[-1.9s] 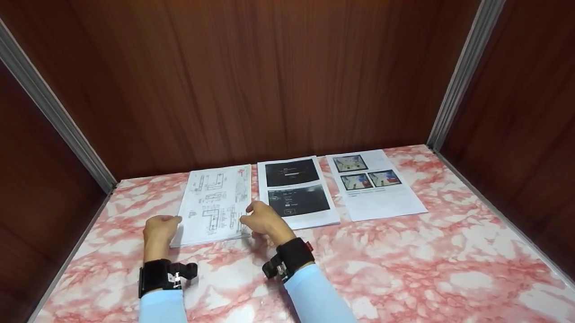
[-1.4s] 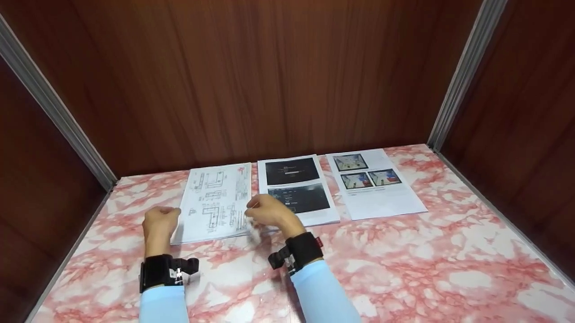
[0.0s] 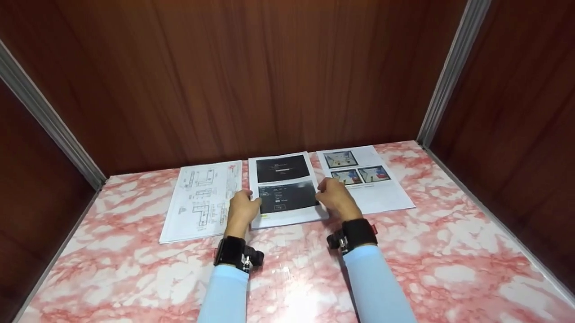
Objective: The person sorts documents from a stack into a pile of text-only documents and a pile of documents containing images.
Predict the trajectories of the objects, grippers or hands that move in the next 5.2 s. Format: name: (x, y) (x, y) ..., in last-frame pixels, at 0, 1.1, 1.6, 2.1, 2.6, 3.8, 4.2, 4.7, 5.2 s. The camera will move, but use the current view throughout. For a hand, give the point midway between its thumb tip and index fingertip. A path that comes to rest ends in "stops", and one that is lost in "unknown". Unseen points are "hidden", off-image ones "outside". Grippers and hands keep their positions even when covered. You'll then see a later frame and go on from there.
sheet with two dark screenshots: (285, 186) (285, 186) (285, 185) (286, 184) (287, 182) (339, 162) (359, 167) (359, 176) (361, 175)
left hand: (259, 192) (263, 191) (264, 190) (264, 189) (265, 188) (316, 174) (336, 181) (344, 190) (346, 192)
right hand: (324, 190) (318, 192) (318, 186) (322, 186) (326, 189) (383, 165) (399, 167) (401, 176) (405, 181)

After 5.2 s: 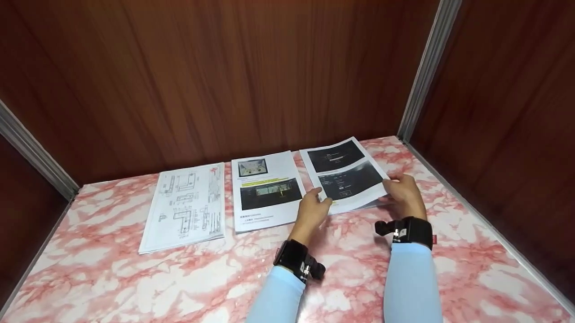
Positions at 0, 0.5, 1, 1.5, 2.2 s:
left hand: (330, 190) (329, 191) (329, 191) (329, 188) (307, 176)
right hand: (386, 177) (387, 180) (394, 183) (401, 177) (386, 159)

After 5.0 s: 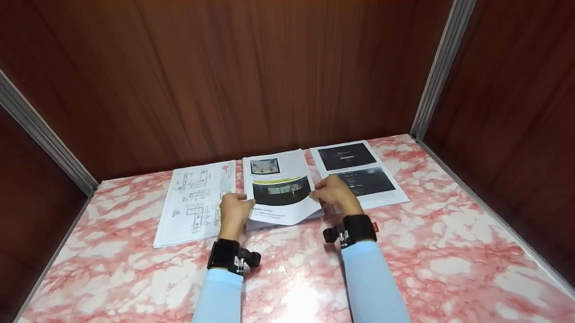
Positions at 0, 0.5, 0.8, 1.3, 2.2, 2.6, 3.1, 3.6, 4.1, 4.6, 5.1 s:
sheet with two photos and yellow highlight: (280, 187) (283, 182) (286, 179) (302, 176) (353, 164) (357, 167) (356, 171) stops
left hand: (255, 196) (258, 195) (260, 193) (276, 189) (330, 185) (340, 191) stops
right hand: (317, 191) (322, 188) (324, 186) (343, 179) (401, 171) (403, 171) (403, 172) stops

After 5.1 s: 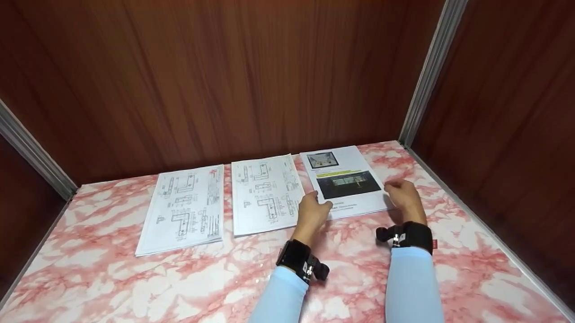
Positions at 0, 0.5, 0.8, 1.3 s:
left hand: (327, 194) (328, 182) (320, 171) (254, 165)
right hand: (390, 182) (394, 176) (399, 162) (358, 149)

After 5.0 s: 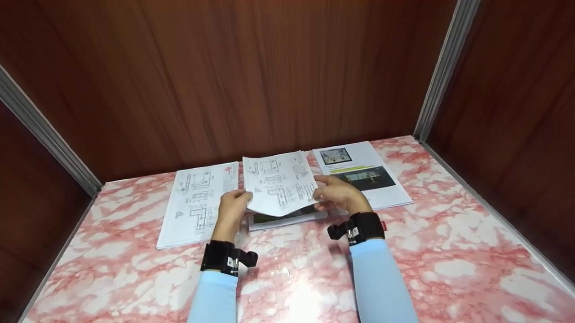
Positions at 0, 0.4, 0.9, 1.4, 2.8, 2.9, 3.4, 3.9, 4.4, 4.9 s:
technical drawing sheet: (279, 183) (278, 187) (278, 188) (278, 187) (189, 182) (184, 185) (189, 194) (195, 200) (198, 203) (199, 204)
right hand: (317, 185) (315, 189) (317, 190) (316, 197) (235, 198) (230, 202) (232, 212) (235, 215) (238, 217) (242, 207)

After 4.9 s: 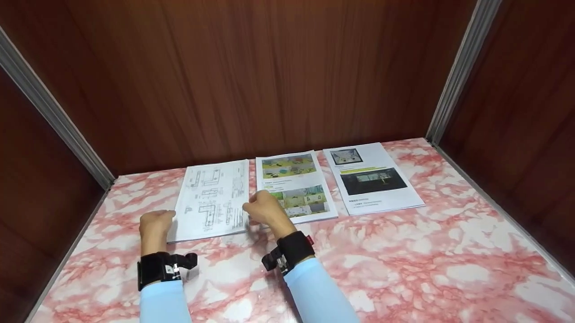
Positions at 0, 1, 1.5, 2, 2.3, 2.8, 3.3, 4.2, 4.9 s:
left hand: (177, 211) (181, 209) (171, 197) (223, 162) (255, 180) (264, 192) (266, 191) (269, 189) (270, 189)
right hand: (253, 204) (247, 205) (250, 194) (318, 166) (335, 178) (330, 187) stops

